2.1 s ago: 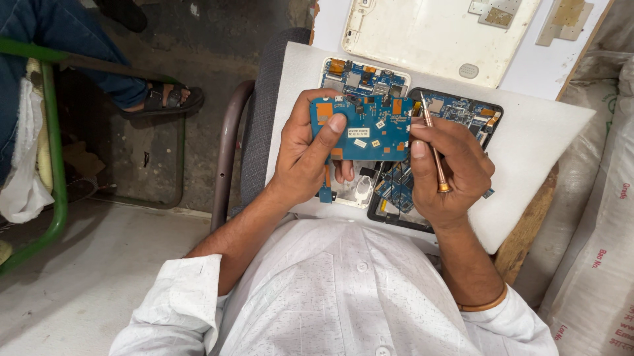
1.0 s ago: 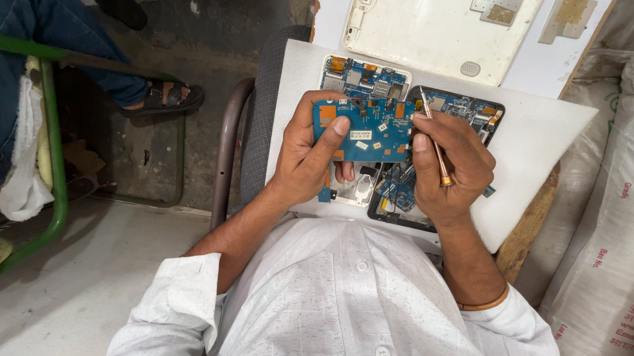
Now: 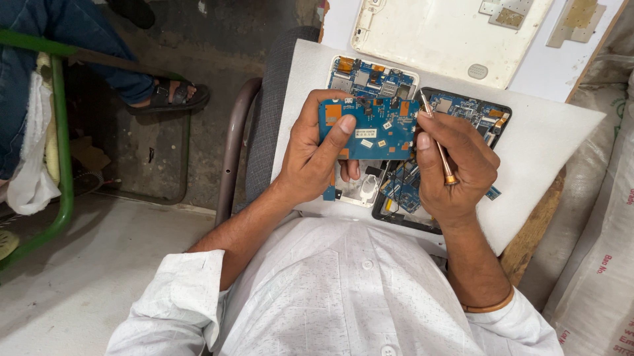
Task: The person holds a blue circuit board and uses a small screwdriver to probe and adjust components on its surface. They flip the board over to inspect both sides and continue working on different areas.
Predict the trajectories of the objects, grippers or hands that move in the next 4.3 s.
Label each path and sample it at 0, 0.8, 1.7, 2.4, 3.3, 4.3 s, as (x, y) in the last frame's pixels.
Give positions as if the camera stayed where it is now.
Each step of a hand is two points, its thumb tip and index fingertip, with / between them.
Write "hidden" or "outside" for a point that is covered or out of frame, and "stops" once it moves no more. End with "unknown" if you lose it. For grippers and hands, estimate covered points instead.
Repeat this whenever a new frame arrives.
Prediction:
blue circuit board with white label: (369, 130) (390, 136) (381, 139) (377, 142) (377, 143) (374, 149)
small copper-colored screwdriver: (438, 140) (454, 148) (448, 149) (442, 153) stops
left hand: (348, 122)/(353, 106) (376, 132)/(379, 107) (366, 121)/(368, 112) (360, 119)/(369, 114) (363, 126)/(368, 113) (358, 113)/(360, 99)
right hand: (423, 134)/(423, 118) (428, 142)/(444, 131) (422, 145)/(437, 130) (417, 146)/(430, 132) stops

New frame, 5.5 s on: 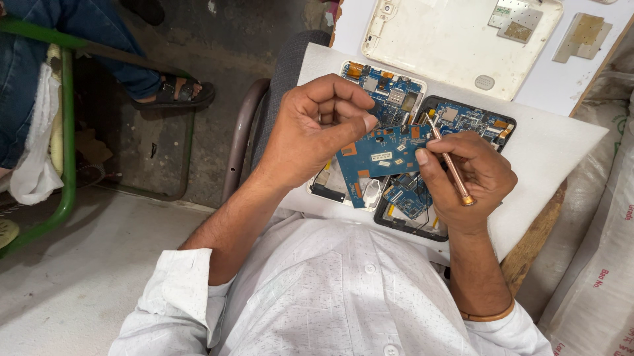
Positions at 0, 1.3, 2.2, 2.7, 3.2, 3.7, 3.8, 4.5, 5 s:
blue circuit board with white label: (384, 151) (386, 152) (390, 150) (398, 141) (398, 134) (384, 136) stops
small copper-colored screwdriver: (449, 162) (450, 164) (454, 161) (464, 155) (465, 150) (446, 154) (444, 155) (446, 155) (449, 156)
left hand: (370, 122)/(369, 107) (375, 125)/(368, 113) (363, 109)/(373, 98) (359, 105)/(375, 87) (368, 135)/(374, 117) (359, 129)/(368, 97) (358, 128)/(367, 98) (355, 125)/(364, 100) (336, 108)/(365, 94)
right hand: (423, 150)/(435, 143) (425, 150)/(435, 145) (429, 145)/(440, 143) (442, 140)/(452, 139) (445, 139)/(456, 130) (429, 142)/(436, 133) (427, 143)/(435, 134) (431, 144)/(436, 136) (433, 145)/(440, 137)

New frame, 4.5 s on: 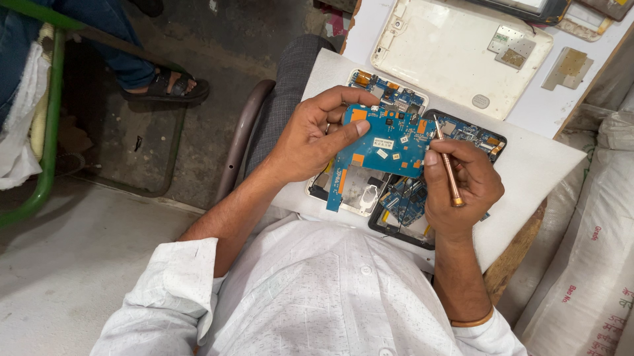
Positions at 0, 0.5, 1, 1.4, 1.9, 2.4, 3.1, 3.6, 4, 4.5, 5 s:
blue circuit board with white label: (386, 140) (390, 138) (389, 136) (392, 133) (400, 132) (395, 137) (399, 141) (399, 153) (397, 180) (396, 191) (422, 173)
small copper-colored screwdriver: (447, 163) (449, 164) (450, 165) (453, 164) (463, 162) (458, 161) (467, 161) (471, 167) (456, 199) (440, 187) (481, 182)
left hand: (365, 126)/(375, 103) (349, 108)/(377, 97) (344, 101)/(373, 97) (350, 108)/(369, 94) (361, 130)/(372, 92) (354, 112)/(362, 115) (359, 123)/(371, 105) (358, 139)/(367, 124) (370, 169)/(375, 137) (422, 184)/(449, 158) (408, 143)/(428, 161)
right hand: (433, 152)/(439, 144) (435, 152)/(442, 145) (434, 153)/(443, 146) (438, 152)/(446, 147) (442, 154)/(458, 143) (438, 150)/(452, 142) (449, 149)/(462, 138) (450, 161)/(462, 149) (440, 191)/(447, 178) (421, 187)/(426, 168) (454, 168)/(468, 154)

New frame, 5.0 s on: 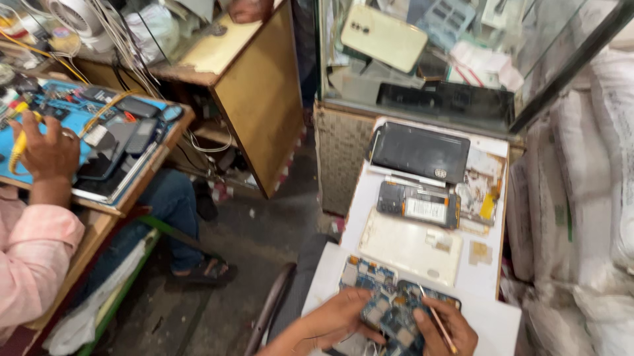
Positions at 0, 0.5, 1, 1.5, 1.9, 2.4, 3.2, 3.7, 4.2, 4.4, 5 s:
blue circuit board with white label: (393, 312) (400, 304) (399, 293) (392, 288) (394, 289) (394, 290) (412, 293) (403, 295) (395, 292) (394, 291) (357, 273)
small copper-colored screwdriver: (439, 321) (442, 312) (440, 315) (435, 310) (434, 307) (435, 308) (453, 312) (444, 311) (437, 310) (436, 310) (483, 320)
left hand: (376, 287)/(393, 302) (378, 299)/(388, 299) (377, 296)/(388, 300) (372, 290)/(380, 281) (374, 291)/(380, 287) (375, 292)/(380, 291) outside outside/(414, 349) (417, 331)/(412, 317) (380, 294)/(373, 265) (336, 262)/(341, 259)
right hand: (418, 311)/(425, 300) (426, 304)/(432, 290) (421, 303)/(429, 288) (419, 301)/(426, 286) (419, 301)/(427, 286) (420, 303)/(429, 289) (435, 302)/(444, 292) (428, 306)/(438, 292) (422, 305)/(431, 291) (421, 303)/(430, 290) (475, 317)/(477, 303)

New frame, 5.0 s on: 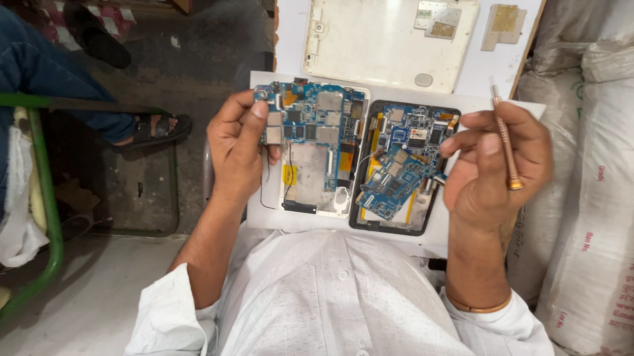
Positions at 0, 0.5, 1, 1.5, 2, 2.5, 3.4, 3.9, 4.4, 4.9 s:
blue circuit board with white label: (302, 115) (300, 110) (299, 109) (317, 111) stops
small copper-colored screwdriver: (505, 138) (452, 187) (492, 220) (460, 181) (457, 182) (452, 183) (448, 187) (449, 186) (451, 186) (458, 183)
blue L-shaped circuit board: (396, 182) (396, 182) (408, 187) (407, 121) (404, 118) stops
left hand: (261, 106)/(272, 99) (260, 101)/(272, 97) (260, 102)/(272, 97) (284, 109)/(290, 97) (290, 111)/(293, 91) (290, 109)/(290, 85) (291, 108)/(288, 85) (291, 108)/(290, 84) (290, 107)/(290, 84) (282, 105)/(289, 87)
right hand: (492, 138)/(498, 114) (423, 184)/(449, 164) (463, 213)/(474, 196) (439, 168)/(456, 164) (434, 169)/(454, 163) (428, 173)/(448, 165) (425, 174)/(444, 167) (425, 174)/(444, 167) (432, 171)/(444, 165) (441, 168)/(450, 164)

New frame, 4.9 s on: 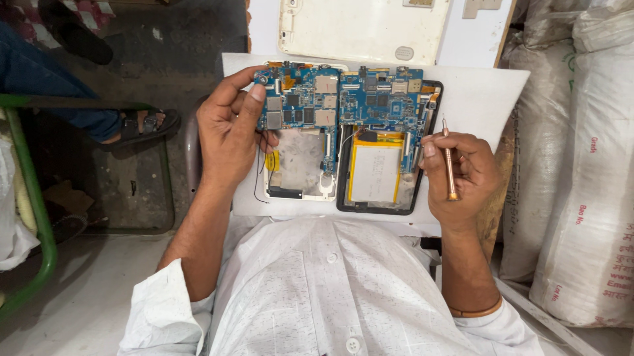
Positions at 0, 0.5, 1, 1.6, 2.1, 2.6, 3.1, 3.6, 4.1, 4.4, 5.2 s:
blue circuit board with white label: (299, 99) (291, 96) (290, 96) (292, 95) (292, 92) (292, 90) (317, 100) (320, 104) (319, 104) (317, 103) (326, 109)
small copper-colored screwdriver: (449, 160) (449, 161) (448, 162) (448, 161) (460, 155) (456, 154) (399, 176) (389, 167) (387, 167) (391, 177) (426, 179)
left hand: (259, 91)/(266, 72) (247, 85)/(259, 69) (247, 86)/(258, 70) (248, 86)/(260, 69) (246, 84)/(259, 68) (244, 87)/(253, 72) (284, 109)/(275, 68) (289, 109)/(285, 74) (290, 109)/(285, 76) (289, 108)/(283, 73) (303, 128)/(291, 81)
right hand: (430, 147)/(439, 142) (433, 146)/(442, 140) (432, 145)/(440, 142) (434, 146)/(441, 146) (455, 151)/(449, 134) (465, 154)/(453, 139) (386, 167)/(393, 164) (372, 162)/(376, 152) (369, 163)/(373, 156) (373, 165)/(376, 167) (414, 177)/(418, 173)

